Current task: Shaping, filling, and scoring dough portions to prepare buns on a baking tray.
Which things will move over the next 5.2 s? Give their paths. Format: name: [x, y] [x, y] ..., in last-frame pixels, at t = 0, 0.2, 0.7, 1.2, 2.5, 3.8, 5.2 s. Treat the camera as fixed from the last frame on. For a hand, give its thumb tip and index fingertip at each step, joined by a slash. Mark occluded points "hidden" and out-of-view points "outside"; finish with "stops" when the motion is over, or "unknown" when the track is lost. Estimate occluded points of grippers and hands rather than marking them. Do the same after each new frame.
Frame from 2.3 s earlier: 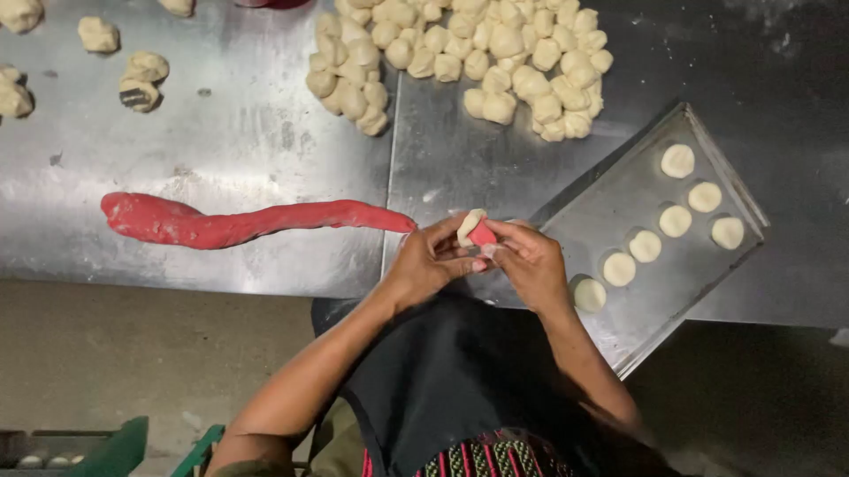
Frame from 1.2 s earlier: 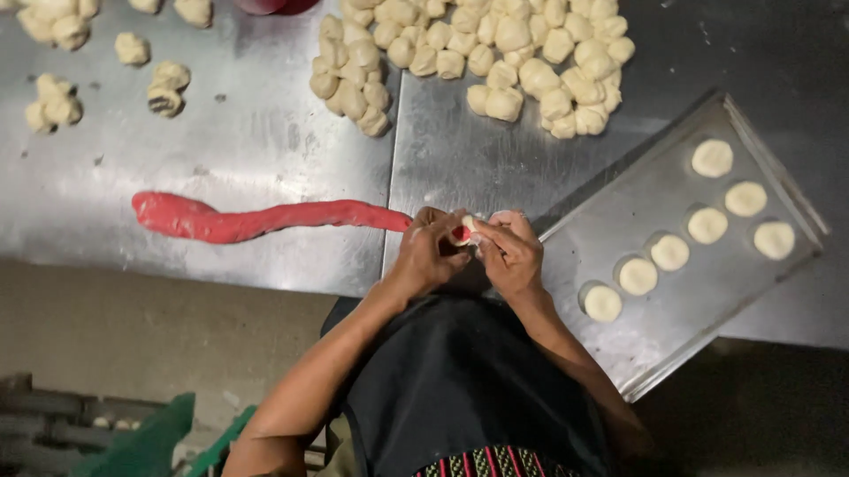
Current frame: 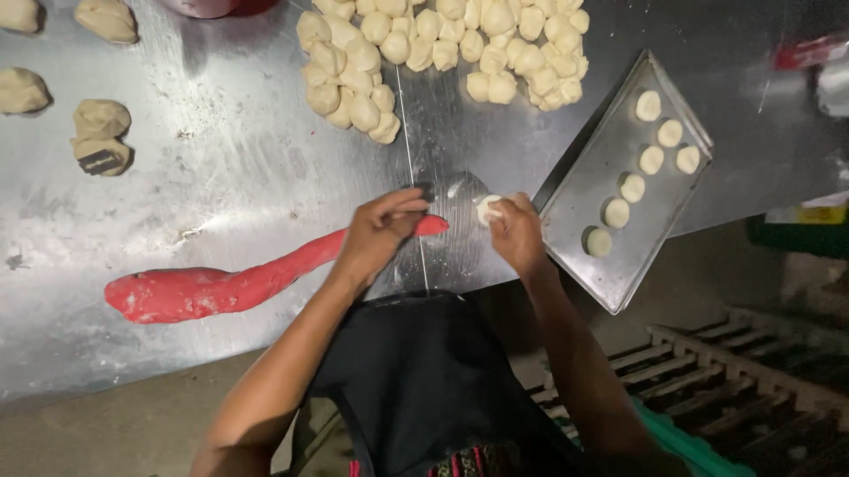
pale dough bun: [490, 209] [485, 205] [503, 202] [577, 257] [671, 206] stops
pale dough bun: hidden hidden hidden [522, 102] [349, 278] [570, 246] [500, 246]
left hand: [412, 221]/[420, 196] [380, 209]/[386, 182] [424, 202]/[425, 187] [485, 109]/[497, 88] [341, 261]/[332, 247] [528, 236]/[526, 219] [447, 271]/[454, 236]
right hand: [496, 219]/[490, 207] [495, 208]/[487, 204] [495, 152]/[525, 122] [594, 250]/[576, 243] [412, 245]/[418, 218] [545, 229]/[531, 222] [503, 240]/[499, 232]

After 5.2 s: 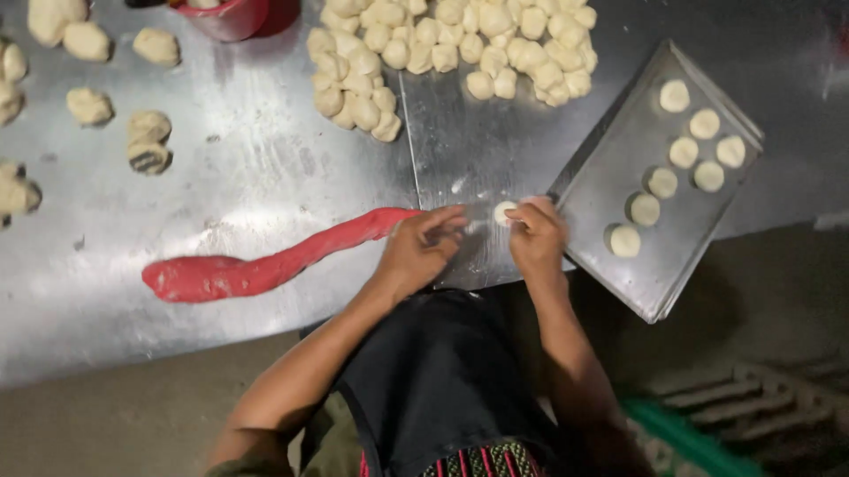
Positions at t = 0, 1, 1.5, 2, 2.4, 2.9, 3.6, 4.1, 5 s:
pale dough bun: [505, 213] [513, 212] [663, 263] [683, 142] [682, 123] [686, 138] stops
pale dough bun: hidden hidden [477, 147] [482, 206] [428, 220] [362, 218] [407, 208] [551, 232] [538, 233]
small red filling piece: hidden hidden hidden hidden hidden hidden [489, 224] [576, 242] [561, 239]
left hand: [454, 240]/[462, 208] [481, 143]/[478, 134] [487, 131]/[473, 130] [505, 210]/[487, 190] [453, 219]/[438, 205] [373, 222]/[363, 202] [399, 217]/[405, 206] [588, 259]/[577, 224] [569, 243]/[547, 225]
right hand: [520, 216]/[513, 207] [511, 164]/[542, 138] [677, 270]/[664, 256] [665, 149]/[675, 133] [648, 139]/[671, 116] [463, 227]/[466, 204] [493, 234]/[490, 224] [584, 241]/[584, 222] [591, 250]/[562, 219]

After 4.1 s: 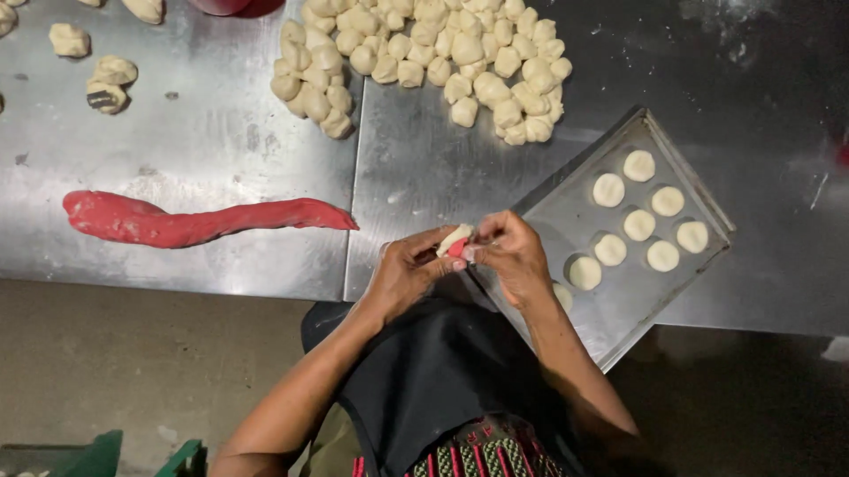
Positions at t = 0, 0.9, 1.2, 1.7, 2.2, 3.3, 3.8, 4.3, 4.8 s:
long red dough rope: [206, 225] [206, 225] [206, 225] [206, 225] [206, 225] [206, 225] [206, 225] [206, 225] [180, 217]
pale dough bun: [454, 241] [445, 241] [442, 245] [437, 238] [445, 231] [469, 281] [592, 291] [614, 280] [628, 269]
pale dough bun: hidden hidden hidden hidden hidden hidden [375, 170] [320, 190] [240, 195]
left hand: [461, 264]/[462, 231] [458, 251]/[447, 231] [448, 265]/[438, 228] [421, 263]/[428, 211] [335, 214]/[349, 182] [299, 28]/[286, 10] [360, 156]/[369, 157] [318, 191]/[315, 176] [235, 188]/[238, 183]
right hand: [468, 250]/[473, 232] [476, 262]/[458, 227] [465, 255]/[455, 233] [419, 243]/[428, 221] [460, 210]/[463, 205] [500, 294]/[480, 280] [580, 293]/[596, 285] [602, 280]/[617, 270] [342, 229]/[344, 194]

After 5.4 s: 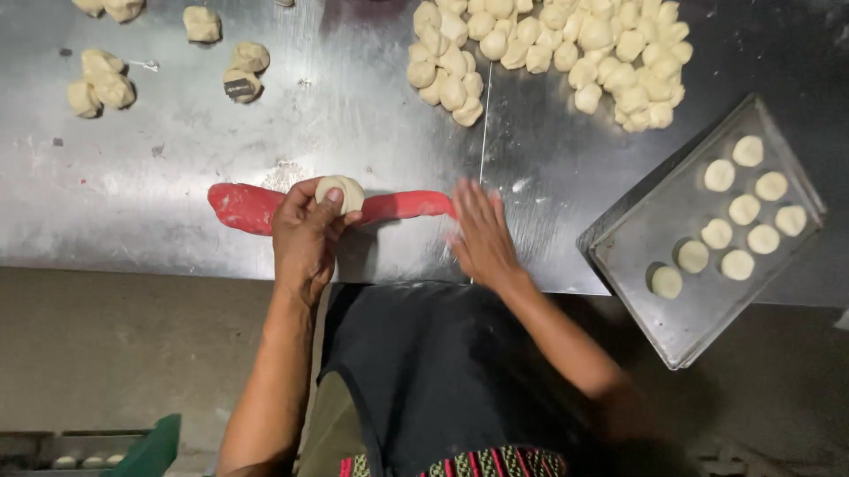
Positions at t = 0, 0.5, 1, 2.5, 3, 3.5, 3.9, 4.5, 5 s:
long red dough rope: [365, 209] [289, 205] [344, 212] [335, 219] stops
pale dough bun: [340, 195] [345, 197] [465, 194] [564, 232] [565, 242] [556, 226] [547, 225] [599, 279] [726, 306]
pale dough bun: hidden hidden hidden hidden hidden hidden hidden [606, 104] [623, 172]
small red filling piece: hidden hidden [497, 221] [586, 237] hidden hidden hidden hidden hidden
left hand: [334, 190]/[334, 182] [345, 208]/[337, 187] [475, 190]/[471, 188] [583, 249]/[575, 218] [571, 255]/[582, 217] [482, 203]/[497, 180] [450, 200]/[460, 188] [590, 125]/[609, 106] [621, 165]/[618, 166]
right hand: [447, 238]/[457, 190] [488, 205]/[492, 179] [497, 223]/[501, 218] [599, 243]/[606, 223] [571, 246]/[585, 221] [567, 225]/[570, 211] [557, 175]/[607, 159] [616, 279]/[614, 269] [707, 312]/[728, 301]

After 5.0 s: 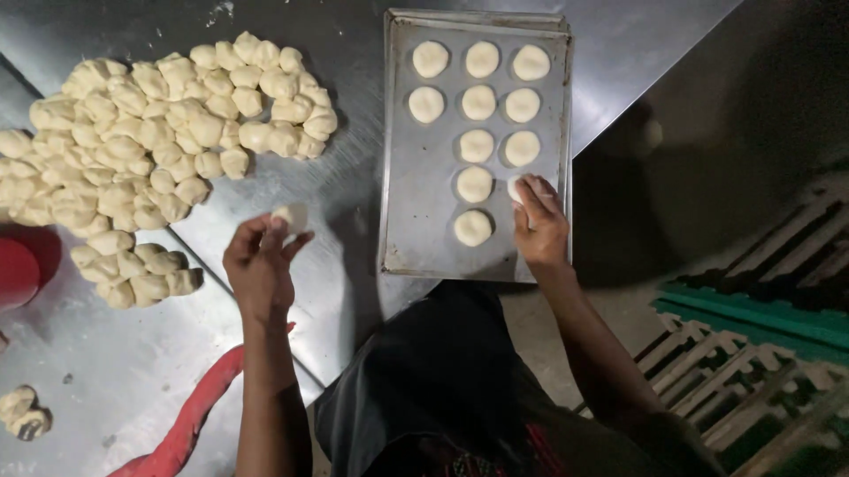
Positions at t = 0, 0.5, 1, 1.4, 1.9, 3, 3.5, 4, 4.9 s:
pale dough bun: [521, 188] [519, 182] [521, 180] [516, 173] [502, 176] stops
pale dough bun: [288, 219] [280, 304] [284, 315] [226, 334] [203, 371] [328, 270] [334, 278] [344, 275] [345, 258]
small red filling piece: hidden hidden hidden hidden hidden [315, 282] [326, 285] [334, 285] hidden
left hand: [274, 221]/[280, 219] [264, 310]/[268, 301] [272, 321]/[274, 310] [218, 339]/[208, 328] [183, 379]/[184, 370] [316, 306]/[302, 273] [314, 290]/[303, 285] [347, 290]/[320, 275] [235, 352]/[234, 324]
right hand: [519, 203]/[520, 182] [532, 160]/[541, 138] [539, 149]/[550, 121] [513, 183]/[514, 167] [289, 321]/[269, 306] [328, 275]/[328, 264] [324, 268]/[318, 272] [340, 275]/[317, 276] [324, 267]/[313, 270]

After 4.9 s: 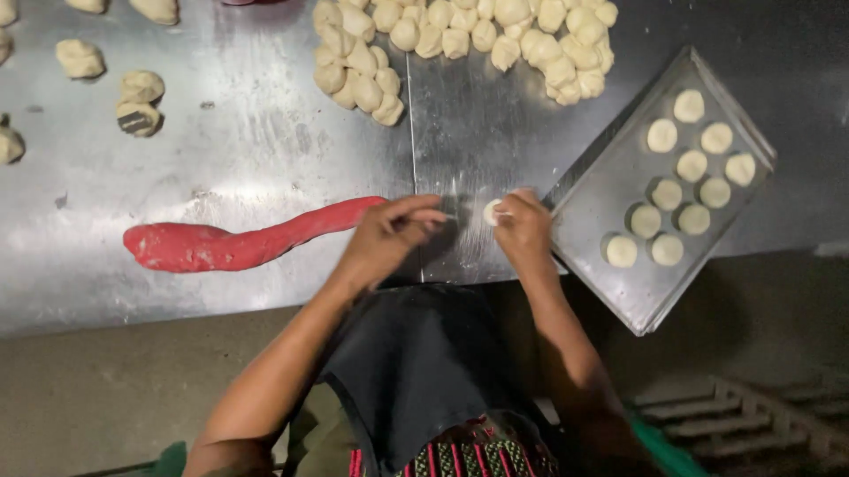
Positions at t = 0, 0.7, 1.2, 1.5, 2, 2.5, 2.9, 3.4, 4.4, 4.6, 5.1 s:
long red dough rope: [272, 241] [272, 241] [272, 241] [272, 241] [272, 241] [272, 241] [272, 241] [223, 246] [182, 233] [174, 231] [215, 238]
pale dough bun: [495, 212] [491, 220] [491, 234] [494, 256] [577, 179] [604, 139] [634, 181] stops
pale dough bun: hidden hidden hidden hidden [365, 162] [318, 189] [222, 212] [32, 275] [110, 242] [172, 259] [319, 228]
left hand: [427, 223]/[437, 200] [342, 185]/[349, 172] [387, 49]/[397, 19] [379, 5]/outside [334, 170]/[347, 150] [318, 191]/[306, 176] [224, 213]/[212, 202] [28, 286]/[18, 267] [98, 247]/[99, 228] [161, 265]/[162, 250] [327, 233]/[323, 217]
right hand: [511, 211]/[504, 206] [486, 166]/[530, 143] [510, 237]/[520, 226] [542, 260]/[520, 250] [589, 185]/[603, 168] [590, 150]/[611, 130] [418, 198]/[391, 174] [277, 176]/[270, 128] [302, 229]/[303, 178] [374, 249]/[364, 227] [373, 240]/[366, 225]

